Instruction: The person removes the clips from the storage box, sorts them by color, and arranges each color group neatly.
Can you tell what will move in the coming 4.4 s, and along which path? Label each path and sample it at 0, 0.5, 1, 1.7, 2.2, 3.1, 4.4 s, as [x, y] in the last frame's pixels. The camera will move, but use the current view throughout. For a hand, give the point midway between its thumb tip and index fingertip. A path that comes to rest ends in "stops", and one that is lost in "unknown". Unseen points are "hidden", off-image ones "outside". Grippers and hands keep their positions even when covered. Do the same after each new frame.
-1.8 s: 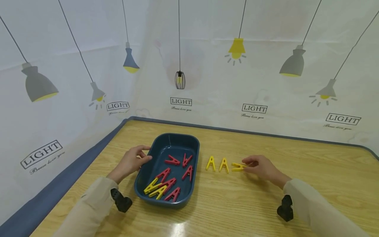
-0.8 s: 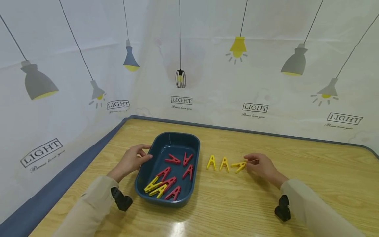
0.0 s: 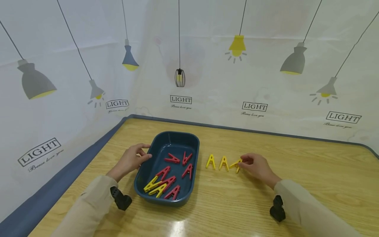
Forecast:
right hand: [237, 159] [235, 158] [234, 157] [233, 153] [209, 151] [155, 165] [157, 182]

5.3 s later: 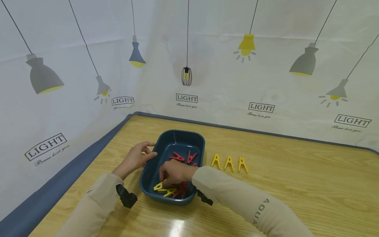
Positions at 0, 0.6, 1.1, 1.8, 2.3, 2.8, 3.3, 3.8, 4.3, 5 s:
yellow clip: [160, 188] [160, 187] [163, 186] [174, 177] [197, 158] [228, 151] [252, 158] [258, 164] stops
right hand: [164, 182] [163, 182] [166, 181] [174, 173] [197, 155] [227, 148] [249, 154] [254, 159] stops

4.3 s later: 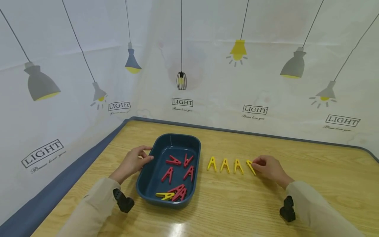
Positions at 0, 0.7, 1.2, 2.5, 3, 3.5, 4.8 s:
right hand: [250, 162] [250, 163] [249, 165] [250, 158] [229, 161] [201, 165] [161, 189]

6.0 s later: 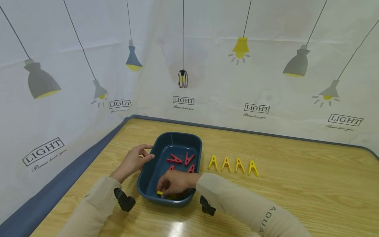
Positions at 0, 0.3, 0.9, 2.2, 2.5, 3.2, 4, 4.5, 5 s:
yellow clip: [165, 194] [165, 192] [169, 186] [243, 166] [258, 164] [268, 171] [267, 173] stops
right hand: [163, 191] [162, 188] [164, 179] [235, 157] [250, 157] [260, 163] [260, 164] [271, 168] [270, 170]

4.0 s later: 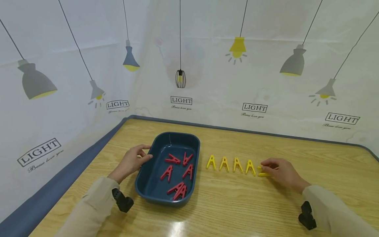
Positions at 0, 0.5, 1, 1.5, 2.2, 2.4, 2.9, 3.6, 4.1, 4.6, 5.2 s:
right hand: [258, 164] [269, 167] [269, 169] [269, 168] [261, 167] [260, 165] [259, 162] [260, 163] [261, 154] [239, 154] [202, 162]

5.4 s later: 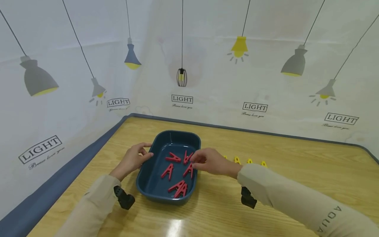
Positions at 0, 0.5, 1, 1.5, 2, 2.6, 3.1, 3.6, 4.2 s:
right hand: [192, 161] [175, 159] [170, 162] [168, 166] [166, 167] [164, 169] [165, 170] [165, 170] [169, 160]

